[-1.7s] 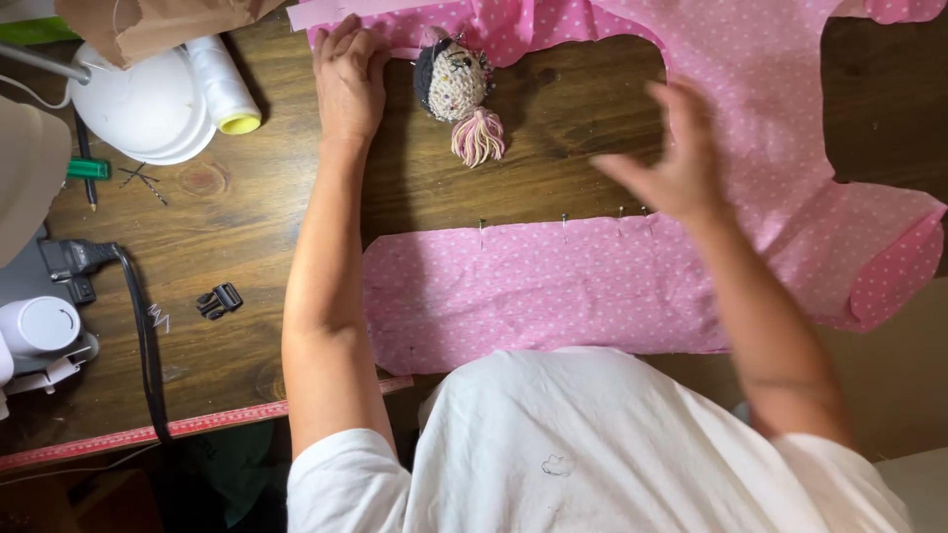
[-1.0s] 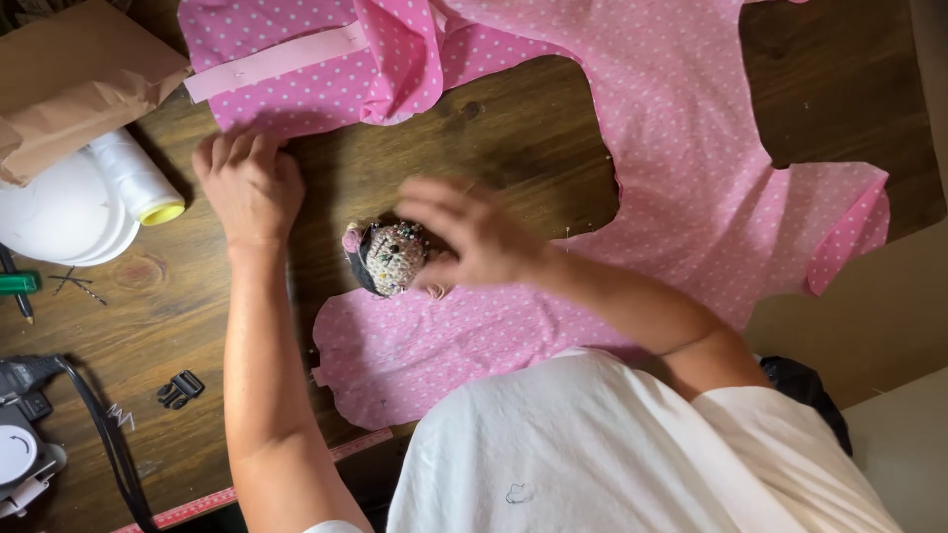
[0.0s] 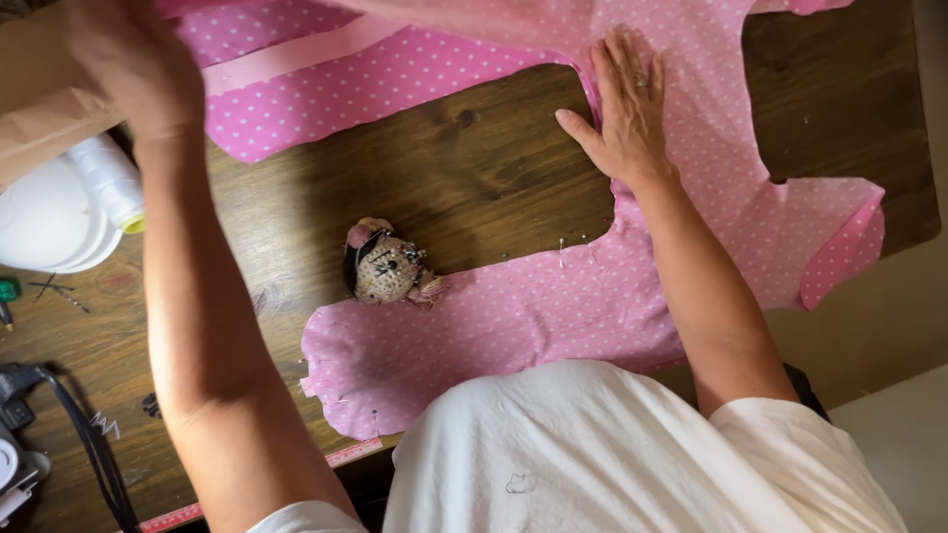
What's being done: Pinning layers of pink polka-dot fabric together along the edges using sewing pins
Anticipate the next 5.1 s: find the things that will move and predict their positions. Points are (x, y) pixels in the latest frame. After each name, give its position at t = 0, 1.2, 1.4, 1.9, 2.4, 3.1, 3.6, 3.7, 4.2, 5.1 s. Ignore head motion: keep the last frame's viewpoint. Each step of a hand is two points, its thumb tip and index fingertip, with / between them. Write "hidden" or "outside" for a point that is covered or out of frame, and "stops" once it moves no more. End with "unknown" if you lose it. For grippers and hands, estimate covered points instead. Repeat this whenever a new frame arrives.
crocheted doll-head pincushion: (385, 266) (385, 266) (385, 266) (385, 266) (385, 266) (385, 266) (385, 266) (385, 266) (385, 266) (409, 245)
pink polka-dot fabric layers: (699, 163) (674, 200) (662, 199) (654, 207) (647, 194) (649, 189) (646, 191) (644, 190) (639, 228) (662, 201)
left hand: (124, 3)/(133, 7) (196, 75)/(201, 82) (194, 39)/(156, 31) (509, 130)/(530, 120) (547, 102)/(553, 68) (565, 141)/(584, 107) (554, 123)/(567, 107) (544, 137)/(570, 106) (588, 131)/(588, 121) (609, 140)/(596, 114)
right hand: (559, 110)/(594, 43) (601, 110)/(601, 96) (622, 106)/(601, 97) (610, 98)/(614, 91) (585, 66)/(589, 80) (585, 57)/(607, 62) (587, 63)/(579, 79) (597, 69)/(590, 76) (614, 148)/(612, 128) (413, 264)/(418, 251)

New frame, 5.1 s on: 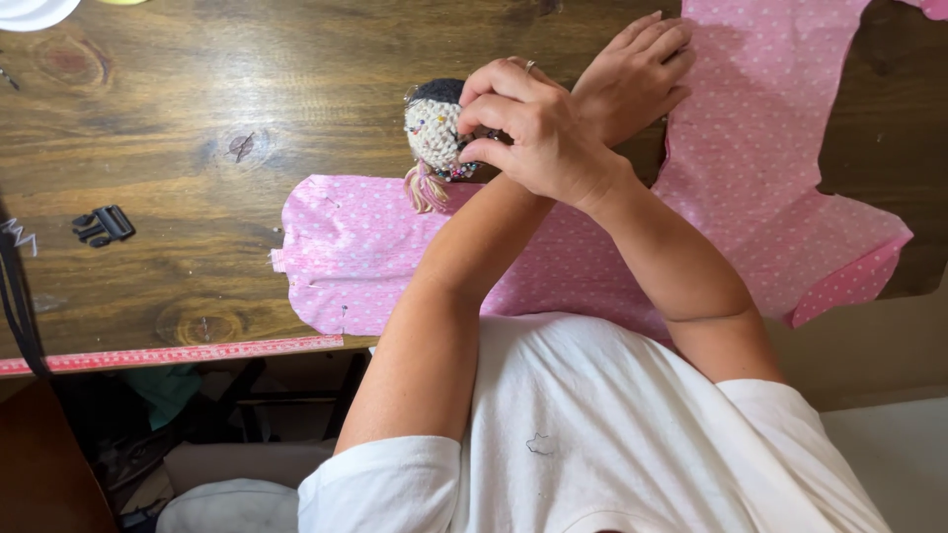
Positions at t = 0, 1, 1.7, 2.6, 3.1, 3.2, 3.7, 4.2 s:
pink polka-dot fabric layers: (733, 163) (733, 163) (733, 163) (749, 154) (753, 149) (750, 152) (740, 153) (736, 135)
left hand: (689, 88)/(690, 51) (691, 74)/(698, 39) (701, 69)/(701, 45) (705, 50)/(700, 40) (691, 56)/(698, 30) (670, 76)/(681, 38) outside outside
right hand: (453, 147)/(467, 130) (732, 30)/(744, 36) (728, 48)/(722, 44) (695, 61)/(711, 49) (692, 66)/(723, 36) (703, 70)/(744, 28) outside outside

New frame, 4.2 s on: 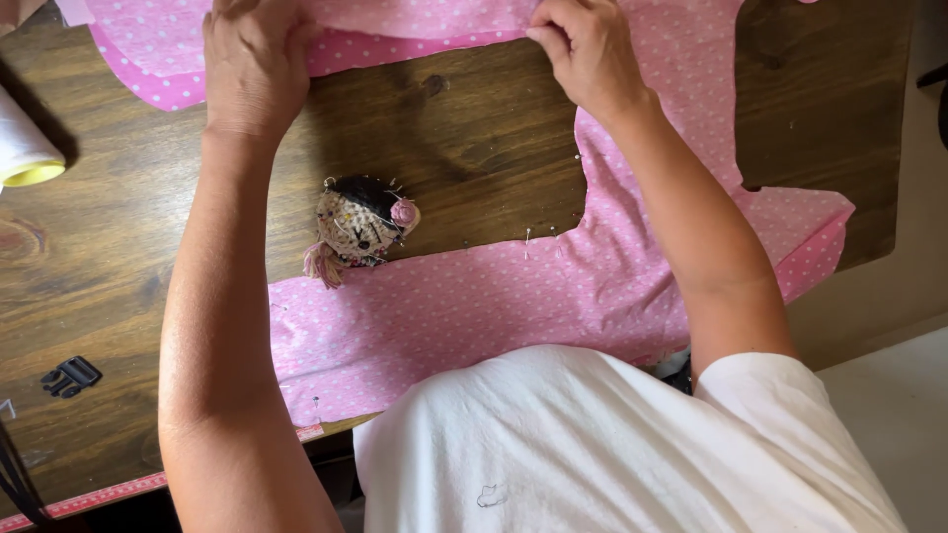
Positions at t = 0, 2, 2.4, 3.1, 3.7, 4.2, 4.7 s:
pink polka-dot fabric layers: (625, 185) hidden (640, 165) (625, 184) (627, 185) (624, 182) (631, 173)
left hand: (305, 31)/(297, 35) (545, 109)/(544, 33) (552, 98)/(558, 20) (532, 82)/(502, 9) (493, 48)/(506, 14) (510, 51)/(522, 10) (530, 58)/(534, 12)

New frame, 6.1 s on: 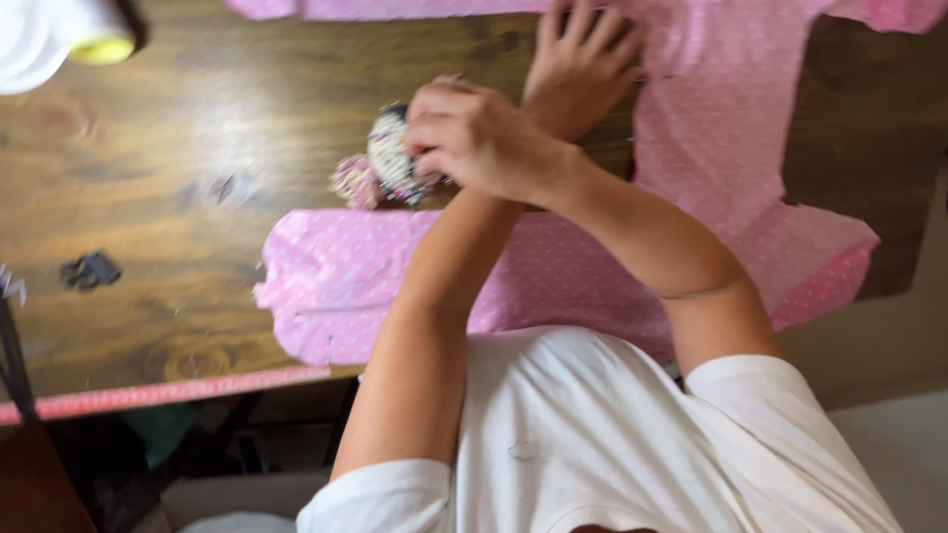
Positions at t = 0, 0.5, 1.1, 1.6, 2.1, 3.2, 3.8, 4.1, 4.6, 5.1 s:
pink polka-dot fabric layers: (711, 160) (711, 160) (711, 159) (720, 150) (687, 156) (687, 156) (687, 156) (687, 156) (743, 137) (746, 132)
left hand: (646, 71)/(638, 23) (632, 66)/(643, 15) (637, 59)/(633, 0) (639, 56)/outside (613, 53)/(609, 19) (640, 57)/(635, 1) (633, 68)/(632, 16) (634, 68)/outside (645, 51)/outside (650, 43)/outside
right hand: (411, 163)/(417, 150) (451, 112)/(473, 106) outside outside (551, 22)/(545, 37) (416, 153)/(394, 111) (390, 146)/(404, 134) outside outside outside

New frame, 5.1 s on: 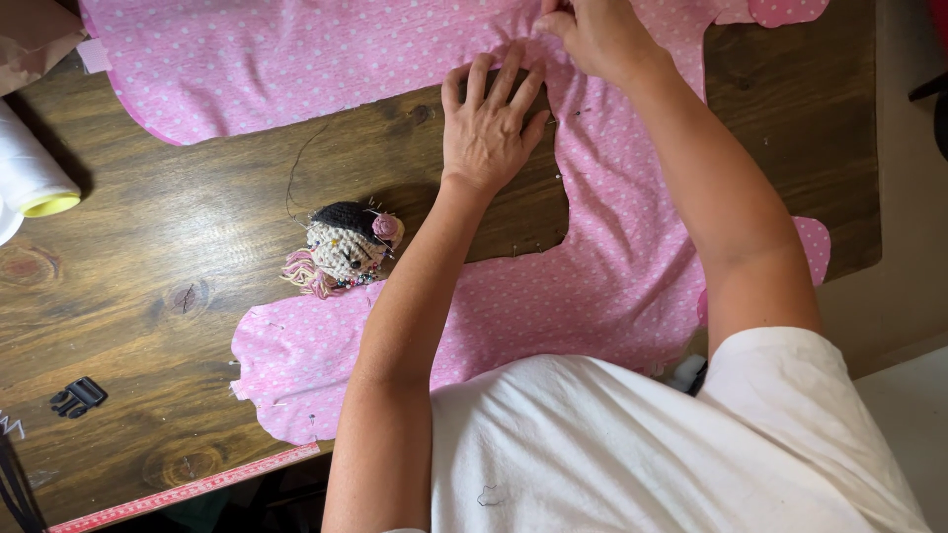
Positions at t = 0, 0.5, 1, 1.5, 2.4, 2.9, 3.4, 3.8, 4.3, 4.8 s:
pink polka-dot fabric layers: (622, 192) (618, 191) (621, 186) (619, 194) (622, 197) (618, 195) (593, 206) (579, 220) (568, 222) (576, 225)
left hand: (548, 103)/(540, 66) (547, 109)/(540, 65) (531, 104)/(519, 82) (521, 57)/(524, 79) (515, 59)/(520, 77) (512, 56)/(516, 77) (369, 95)/(369, 71) (265, 124)/(231, 92) (232, 86)/(217, 75) (228, 52)/(208, 51)
right hand: (537, 17)/(548, 19) (538, 19)/(546, 17) (532, 39)/(541, 33) (529, 38)/(537, 37) (526, 24)/(534, 25) (519, 31)/(530, 32) (501, 91)/(498, 66) (475, 97)/(462, 83) (450, 93)/(453, 87) (445, 88)/(450, 83)

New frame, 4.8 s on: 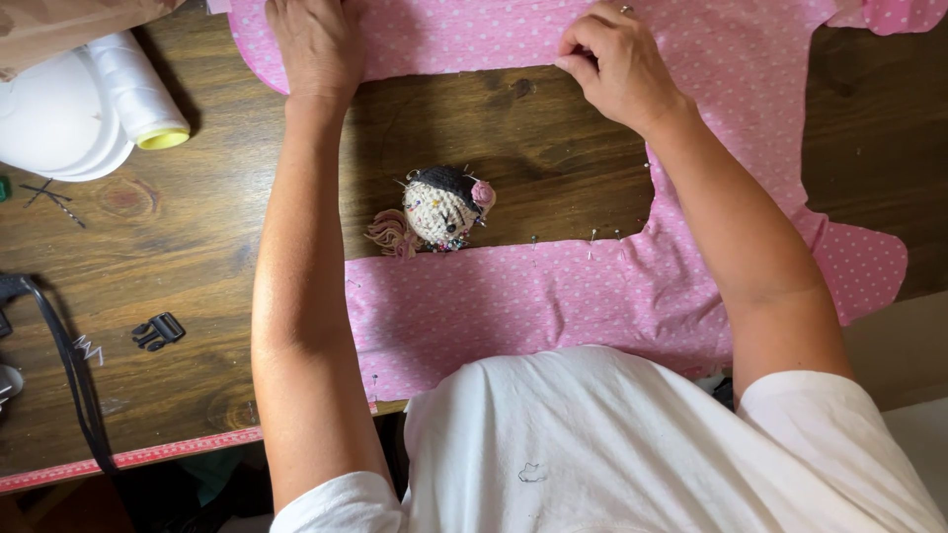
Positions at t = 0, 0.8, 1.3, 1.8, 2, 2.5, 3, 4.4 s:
pink polka-dot fabric layers: (689, 204) (720, 163) (678, 217) stops
left hand: (347, 5)/(331, 2) (365, 32)/(384, 27) (471, 104)/(476, 72) unknown
right hand: (560, 59)/(569, 55) (510, 58)/(511, 55) (472, 172)/(474, 156) (414, 236)/(416, 209) (413, 234)/(416, 209) (417, 237)/(422, 212) (414, 236)/(417, 206) outside/(541, 13)

